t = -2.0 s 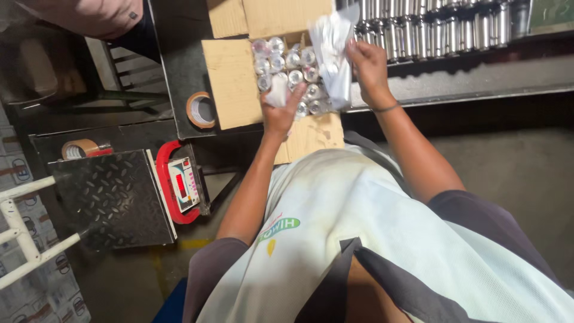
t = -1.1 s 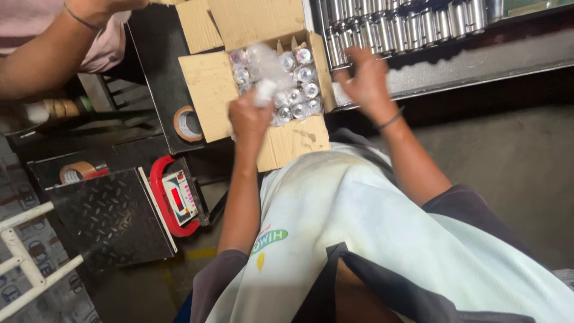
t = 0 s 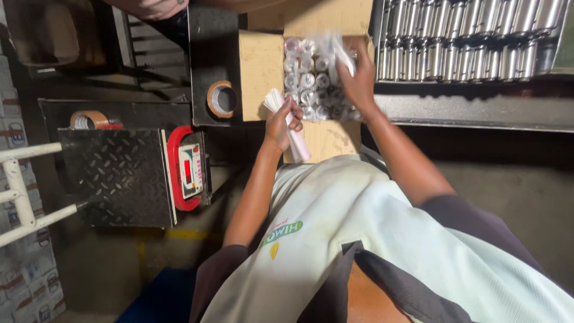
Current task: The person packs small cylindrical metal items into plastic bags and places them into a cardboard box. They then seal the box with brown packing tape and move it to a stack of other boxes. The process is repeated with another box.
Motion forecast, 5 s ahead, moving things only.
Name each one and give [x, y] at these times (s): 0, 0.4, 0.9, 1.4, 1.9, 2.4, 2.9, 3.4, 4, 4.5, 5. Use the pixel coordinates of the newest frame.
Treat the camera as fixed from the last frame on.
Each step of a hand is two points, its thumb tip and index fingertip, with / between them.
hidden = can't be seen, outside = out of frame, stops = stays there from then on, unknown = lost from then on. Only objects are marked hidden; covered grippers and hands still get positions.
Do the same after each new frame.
bundle of plastic bags: [287, 124] [302, 128] [329, 83] [321, 93] [309, 81] [314, 98] [307, 89] [325, 88] [302, 122] [315, 114] [299, 91]
shiny metal cylinder: [343, 61] [323, 45] stops
shiny metal cylinder: hidden hidden hidden hidden hidden [428, 61] [426, 60] [400, 77] [343, 46] [337, 48] [337, 48]
clear plastic bag: [335, 54] [323, 45] stops
clear plastic bag: hidden hidden hidden hidden [333, 92] [364, 103] [341, 81] [352, 81] [340, 45] stops
clear plastic bag: hidden hidden hidden hidden hidden hidden hidden hidden hidden [317, 94] [328, 80]
left hand: [292, 97]/[296, 101] [312, 119]/[317, 103] [306, 82]/[327, 66] [323, 68]/[332, 68] [325, 69]/[331, 65] [333, 88]/[334, 81] [321, 84]/[313, 81] [337, 85]/[332, 78] [310, 94]/[313, 94] [310, 95]/[319, 90] [318, 90]/[316, 86]
right hand: [333, 63]/[337, 48] [320, 51]/[324, 45] [363, 103]/[361, 100] [329, 108]/[331, 90] [321, 97]/[328, 78] [367, 88]/[368, 92] [413, 69]/[433, 62] [415, 71]/[396, 86] [336, 45]/[343, 30] [326, 103]/[331, 94] [365, 88]/[388, 60]

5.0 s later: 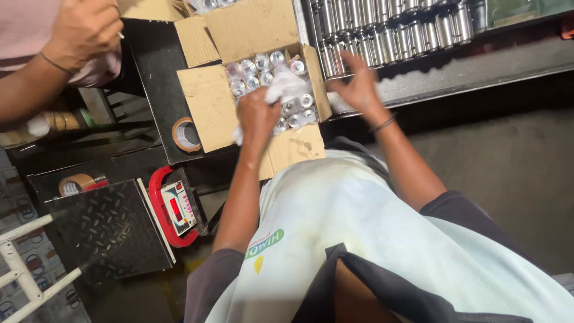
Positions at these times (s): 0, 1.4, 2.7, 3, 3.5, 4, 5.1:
white cardboard box with dividers: [271, 92] [281, 88] [279, 121] [273, 124] [277, 116] [266, 128] [266, 128]
roll of brown packing tape: [187, 135] [187, 135] [187, 135] [187, 135] [189, 133] [281, 118] [282, 110]
bundle of plastic bags: [265, 103] [265, 153] [254, 137] [261, 136] [272, 152] [275, 153] [271, 141]
clear plastic bag: [289, 85] [315, 42] hidden hidden hidden hidden hidden
left hand: [282, 97]/[280, 94] [277, 156]/[265, 149] [278, 118]/[273, 94] [283, 109]/[276, 96] [311, 128]/[297, 106] [309, 137]/[301, 117] [302, 121]/[297, 113]
right hand: [329, 83]/[342, 50] [313, 92]/[311, 58] [365, 92]/[357, 91] [330, 131]/[335, 101] [219, 144]/[203, 120] [302, 131]/[300, 114] [294, 99]/[288, 93]

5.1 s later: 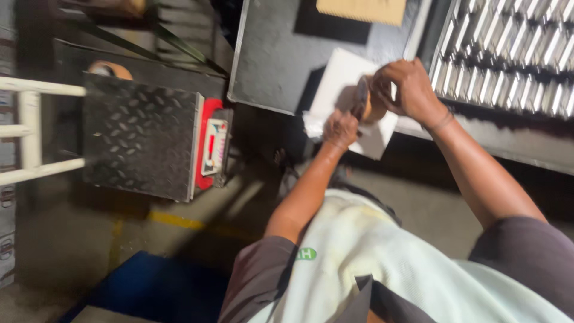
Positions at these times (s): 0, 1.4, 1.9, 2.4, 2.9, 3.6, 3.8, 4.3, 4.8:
white cardboard box with dividers: [354, 103] [354, 103] [354, 103] [354, 103] [354, 103] [354, 103] [347, 115] [161, 141] [156, 121]
roll of brown packing tape: [371, 99] [379, 50] [356, 98] [339, 133] [326, 162] [261, 80] stops
bundle of plastic bags: [319, 126] [324, 136] [314, 188] [316, 162] [274, 181] [299, 153] [305, 167] [175, 190] [158, 200]
left hand: [357, 121]/[358, 111] [367, 135]/[346, 124] [338, 176]/[320, 169] [341, 150]/[333, 151] [282, 180]/[277, 168] [297, 118]/[298, 117] [309, 136]/[309, 134] [172, 178]/[173, 174] [146, 189]/[150, 185]
right hand: [380, 95]/[378, 86] [363, 68]/[372, 62] [324, 68]/[345, 62] [330, 148]/[335, 146] [316, 156]/[323, 148] [370, 84]/[372, 75] [397, 70]/[385, 71] [168, 57]/[178, 68] [181, 70]/[183, 67]

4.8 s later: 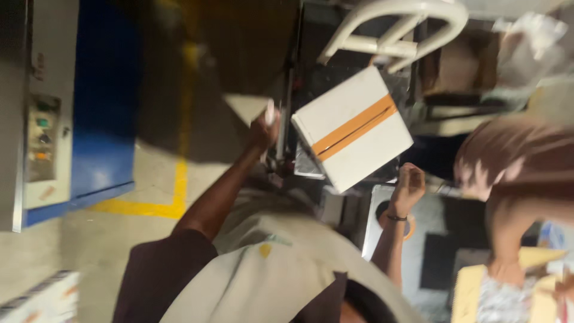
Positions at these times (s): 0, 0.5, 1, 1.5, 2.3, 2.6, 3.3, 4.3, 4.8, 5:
white cardboard box with dividers: [352, 128] [354, 148] [184, 304] outside outside outside outside hidden hidden hidden
bundle of plastic bags: [269, 121] [294, 134] outside outside outside outside outside outside [198, 217] [303, 173]
left hand: [282, 113]/[283, 112] [304, 133]/[304, 129] outside/[190, 315] outside outside outside outside outside [210, 224]/[206, 218] [313, 183]/[306, 181]
right hand: [406, 166]/[405, 163] [392, 124]/[374, 118] [140, 289]/[144, 293] outside outside outside outside outside [312, 266]/[313, 262] [423, 251]/[435, 252]

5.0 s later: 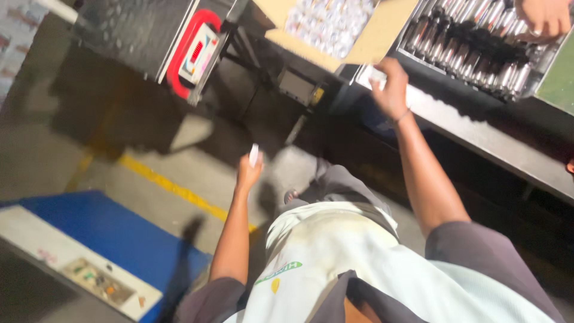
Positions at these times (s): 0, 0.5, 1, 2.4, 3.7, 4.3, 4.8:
white cardboard box with dividers: [329, 22] [339, 26] [343, 37] [339, 48] stops
roll of brown packing tape: hidden hidden [277, 25] [348, 56] [366, 42] hidden hidden
bundle of plastic bags: [254, 156] [280, 76] [315, 46] [306, 76] [309, 73] [283, 118] [295, 119]
left hand: [266, 151]/[264, 157] [315, 66]/[317, 40] [333, 43]/[346, 24] [340, 79]/[339, 72] [348, 74]/[330, 55] [317, 120]/[305, 120] [319, 114]/[314, 115]
right hand: [363, 75]/[369, 64] [328, 58]/[353, 32] [366, 78]/[384, 61] [353, 54]/[363, 41] [360, 29]/[367, 15] [333, 21]/[350, 23] [310, 100]/[307, 102]

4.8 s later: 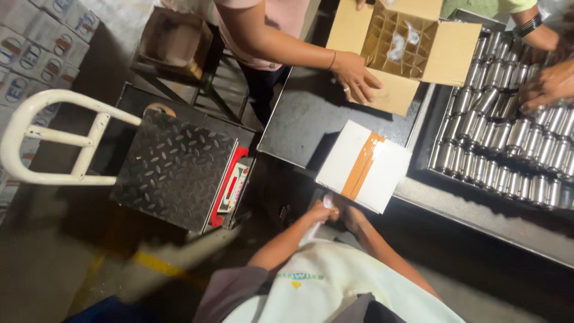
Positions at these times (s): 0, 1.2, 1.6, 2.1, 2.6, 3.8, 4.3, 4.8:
white cardboard box with dividers: [363, 166] [359, 182] [221, 191] [196, 176] [195, 155] outside outside outside
bundle of plastic bags: [318, 215] [303, 212] [198, 249] [178, 253] [130, 181] outside outside outside
left hand: [343, 210]/[336, 209] [310, 203]/[315, 201] [186, 220]/[199, 220] [175, 236]/[182, 232] [129, 172]/[141, 170] outside outside outside
right hand: [334, 200]/[330, 201] [386, 144]/[381, 145] [232, 128]/[236, 138] [247, 144]/[250, 150] [183, 102]/[172, 113] outside outside outside

